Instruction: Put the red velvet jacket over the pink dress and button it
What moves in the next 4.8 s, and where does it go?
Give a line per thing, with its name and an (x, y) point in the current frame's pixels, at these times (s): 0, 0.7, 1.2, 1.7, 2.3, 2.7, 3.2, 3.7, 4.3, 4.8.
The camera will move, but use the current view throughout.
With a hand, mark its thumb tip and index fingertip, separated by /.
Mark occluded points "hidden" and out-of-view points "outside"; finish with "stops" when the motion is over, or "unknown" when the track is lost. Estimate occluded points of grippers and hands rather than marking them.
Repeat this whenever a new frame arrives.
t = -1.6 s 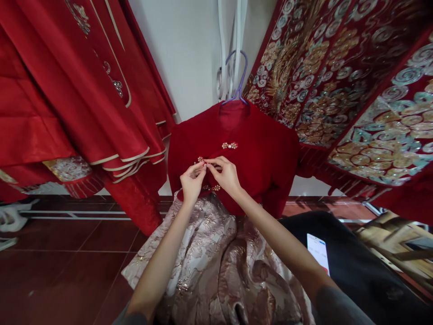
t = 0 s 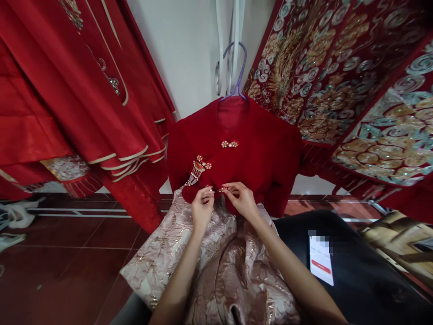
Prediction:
left hand: (213, 195)/(211, 188) (213, 195)/(211, 190) (214, 192)/(214, 187) (212, 190)/(212, 188) (211, 191)/(211, 188) (213, 193)/(212, 192) (217, 191)/(216, 192) (207, 165)/(206, 162) (223, 149)/(222, 140) (227, 145)/(229, 145)
right hand: (225, 190)/(222, 186) (217, 192)/(213, 189) (220, 188)/(216, 186) (220, 191)/(217, 186) (225, 194)/(222, 185) (222, 195)/(220, 189) (222, 196)/(223, 192) (234, 197)/(232, 194) (246, 206)/(244, 202) (255, 207)/(254, 203)

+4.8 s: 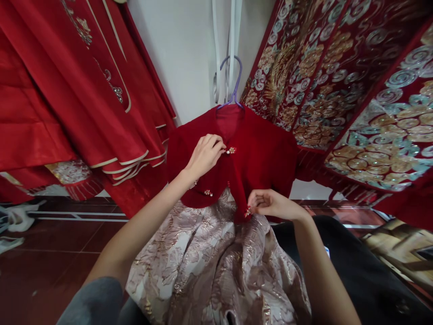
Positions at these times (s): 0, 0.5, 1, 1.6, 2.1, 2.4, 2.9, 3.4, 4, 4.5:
red velvet jacket: (235, 162) (235, 163) (235, 164) (235, 170) (237, 170) (231, 142) (233, 136) (234, 136) (230, 177) (230, 177)
pink brocade dress: (221, 255) (221, 255) (221, 255) (221, 255) (221, 255) (221, 255) (221, 255) (221, 255) (222, 241) (223, 243)
left hand: (224, 151)/(226, 150) (228, 155)/(230, 153) (232, 155)/(230, 154) (233, 152)/(231, 152) (229, 155)/(228, 152) (210, 153)/(213, 149) (185, 143)/(188, 127) (185, 142)/(185, 125) (179, 127)/(182, 142) (185, 131)/(186, 130)
right hand: (252, 212)/(251, 208) (250, 215)/(250, 210) (247, 217)/(246, 213) (248, 212)/(244, 208) (237, 144)/(233, 136) (226, 148)/(244, 137) (277, 140)/(277, 125) (279, 143)/(288, 137) (295, 131)/(293, 134) (296, 130)/(295, 129)

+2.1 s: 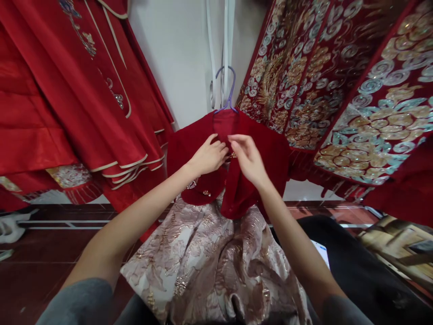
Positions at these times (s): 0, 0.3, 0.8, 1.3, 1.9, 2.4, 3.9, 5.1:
red velvet jacket: (234, 170) (228, 144) (230, 138) (231, 138) (184, 189) stops
pink brocade dress: (219, 250) (219, 250) (219, 250) (219, 250) (222, 233) (222, 234) (222, 243) (222, 241)
left hand: (226, 157)/(225, 155) (208, 155)/(211, 152) (184, 146)/(187, 131) (184, 146)/(184, 129) (178, 132)/(181, 146) (184, 135)/(185, 135) (196, 146)/(199, 147) (196, 143)/(199, 145)
right hand: (233, 145)/(230, 139) (223, 150)/(240, 140) (270, 142)/(270, 129) (273, 145)/(281, 140) (286, 134)/(285, 136) (287, 133)/(287, 132) (292, 151)/(290, 153) (293, 135)/(292, 137)

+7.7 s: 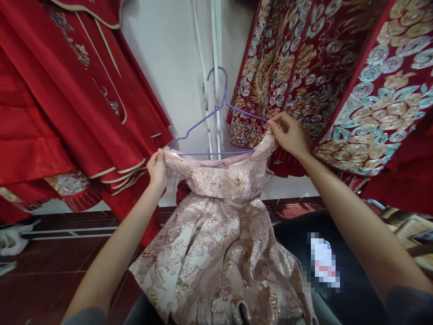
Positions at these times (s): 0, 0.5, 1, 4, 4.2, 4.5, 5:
red velvet jacket: (183, 190) (183, 190) (183, 190) (226, 148) (225, 146) (225, 143) (222, 143)
left hand: (162, 147)/(166, 154) (165, 132)/(167, 135) (176, 140)/(178, 140) (175, 144)/(174, 141) (175, 129)/(173, 127) (175, 136)/(169, 133) (190, 138)/(186, 134)

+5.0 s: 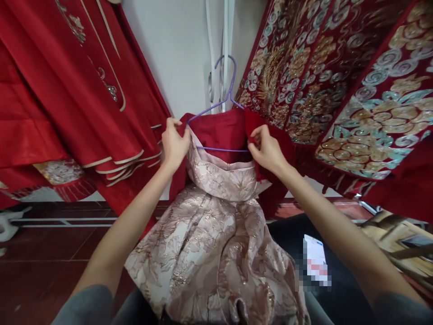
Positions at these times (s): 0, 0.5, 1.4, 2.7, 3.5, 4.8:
left hand: (192, 131)/(188, 126) (218, 156)/(220, 149) (219, 158)/(219, 153) (223, 159)/(221, 156) (226, 160)/(223, 156) (223, 158)/(221, 152)
right hand: (249, 145)/(249, 137) (228, 158)/(228, 152) (227, 155)/(224, 152) (229, 156)/(224, 154) (227, 157)/(225, 153) (258, 182)/(257, 166)

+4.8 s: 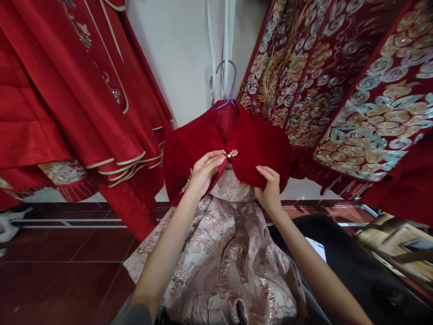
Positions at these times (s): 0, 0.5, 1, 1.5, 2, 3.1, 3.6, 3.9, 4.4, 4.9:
red velvet jacket: (230, 147) (232, 150) (230, 159) stops
left hand: (223, 159)/(222, 153) (244, 184)/(243, 174) (202, 175)/(214, 178) (265, 227)/(259, 221) (192, 184)/(209, 177) (194, 170)/(189, 164) (196, 170)/(194, 163) (196, 169)/(194, 164) (197, 169)/(195, 164) (194, 175)/(192, 169)
right hand: (258, 183)/(257, 167) (268, 177)/(266, 170) (228, 184)/(226, 176) (248, 179)/(244, 176) (240, 187)/(235, 181) (215, 180)/(213, 175) (201, 166)/(197, 163) (201, 165)/(197, 162) (201, 165)/(197, 162) (208, 170)/(200, 163)

